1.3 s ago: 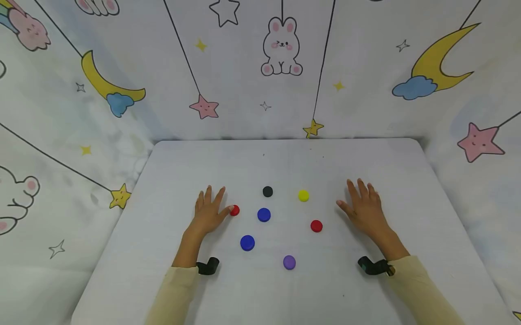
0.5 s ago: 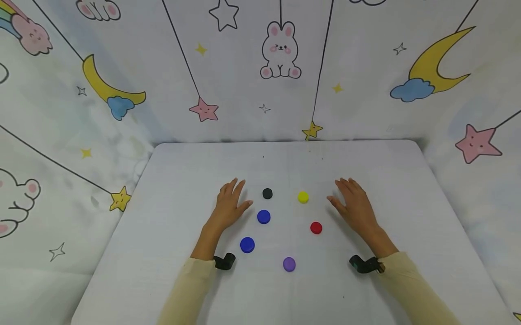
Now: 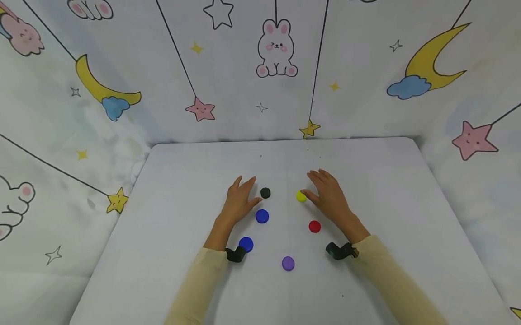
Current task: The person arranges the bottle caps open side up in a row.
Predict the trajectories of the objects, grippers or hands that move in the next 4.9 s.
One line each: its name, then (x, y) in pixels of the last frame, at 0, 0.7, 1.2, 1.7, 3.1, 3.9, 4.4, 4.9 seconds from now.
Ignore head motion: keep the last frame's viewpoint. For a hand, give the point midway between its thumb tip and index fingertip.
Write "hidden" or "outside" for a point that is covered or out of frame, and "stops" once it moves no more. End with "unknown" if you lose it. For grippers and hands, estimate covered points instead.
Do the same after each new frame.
black bottle cap: (265, 192) (265, 192) (265, 192) (266, 191) (277, 178) (277, 184) (277, 189) (276, 210)
left hand: (259, 189) (263, 192) (265, 192) (266, 192) (279, 179) (277, 180) (277, 192) (276, 213)
right hand: (308, 184) (274, 191) (268, 193) (268, 191) (281, 179) (279, 186) (280, 194) (277, 213)

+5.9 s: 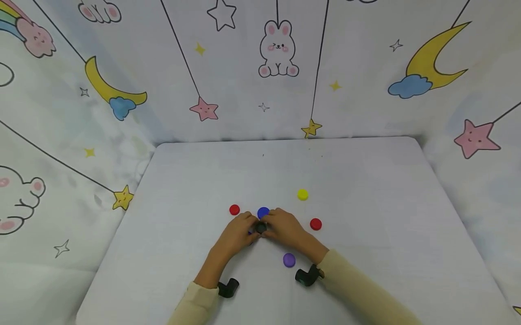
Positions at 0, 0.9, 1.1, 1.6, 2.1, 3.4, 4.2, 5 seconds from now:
purple bottle cap: (289, 260) (289, 260) (289, 260) (289, 260) (289, 260) (289, 260) (286, 251) (285, 211)
left hand: (260, 231) (259, 227) (262, 226) (276, 236) (282, 247) (287, 258) (287, 253) (286, 214)
right hand: (262, 230) (271, 226) (279, 226) (287, 234) (290, 242) (294, 259) (288, 252) (286, 213)

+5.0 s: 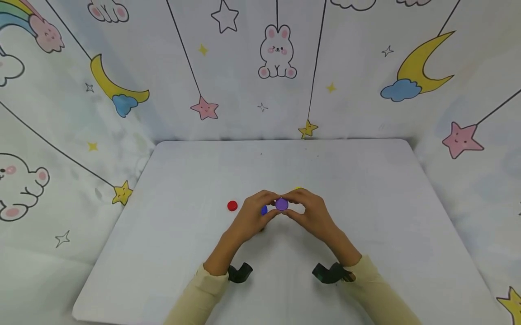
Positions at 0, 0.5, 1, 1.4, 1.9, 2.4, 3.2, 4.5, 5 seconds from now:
purple bottle cap: (282, 205) (280, 198) (279, 195) (277, 196) (277, 205) (276, 208) (274, 214) (269, 216) (268, 217)
left hand: (283, 208) (280, 199) (279, 197) (277, 196) (276, 202) (276, 209) (273, 214) (269, 216) (274, 213)
right hand: (283, 207) (283, 200) (282, 196) (279, 200) (278, 207) (276, 209) (275, 216) (270, 217) (275, 215)

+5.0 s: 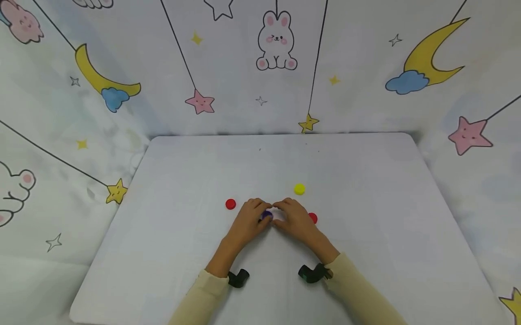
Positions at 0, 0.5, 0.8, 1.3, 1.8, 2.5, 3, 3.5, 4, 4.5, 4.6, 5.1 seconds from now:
red bottle cap: (313, 218) (313, 218) (313, 218) (313, 218) (313, 219) (313, 217) (308, 213) (304, 206) (300, 207) (299, 208) (298, 209) (291, 213)
left hand: (274, 213) (295, 214) (302, 213) (304, 215) (307, 218) (311, 218) (309, 214) (307, 208) (300, 207) (298, 210) (297, 212) (292, 216)
right hand: (275, 215) (302, 213) (311, 216) (311, 218) (314, 219) (314, 219) (311, 215) (308, 207) (301, 209) (301, 211) (300, 212) (293, 216)

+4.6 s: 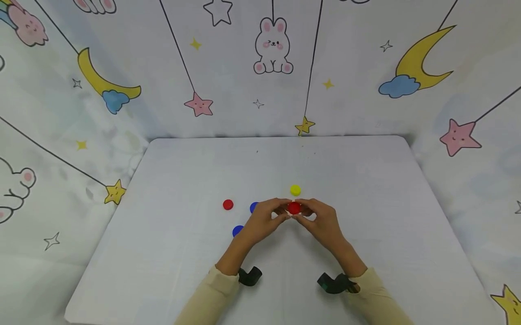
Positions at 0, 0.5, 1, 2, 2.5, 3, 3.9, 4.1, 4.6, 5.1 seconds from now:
red bottle cap: (294, 208) (287, 212) (284, 215) (274, 217) stops
left hand: (293, 211) (288, 215) (282, 215) (272, 218) (275, 210) (286, 192) (296, 191) stops
right hand: (296, 211) (289, 215) (285, 217) (276, 219) (290, 208) (301, 195) (301, 190) stops

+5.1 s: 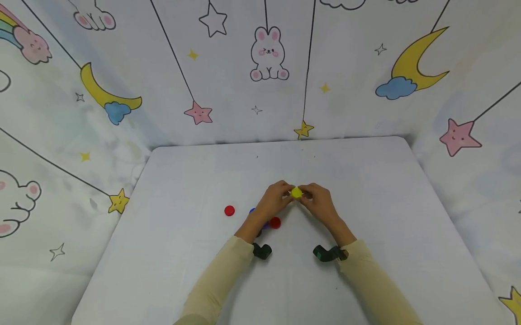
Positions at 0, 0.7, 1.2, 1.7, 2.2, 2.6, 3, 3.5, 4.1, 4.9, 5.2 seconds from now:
yellow bottle cap: (296, 192) (296, 194) (296, 197) (295, 199) (295, 203) (294, 210) (295, 212) (293, 217) (292, 222) (288, 224) (287, 223)
left hand: (297, 194) (297, 196) (296, 199) (294, 200) (295, 203) (294, 208) (294, 208) (292, 218) (292, 224) (287, 224) (286, 225)
right hand: (300, 194) (300, 195) (298, 199) (297, 204) (299, 208) (296, 213) (297, 215) (296, 220) (293, 225) (290, 227) (289, 226)

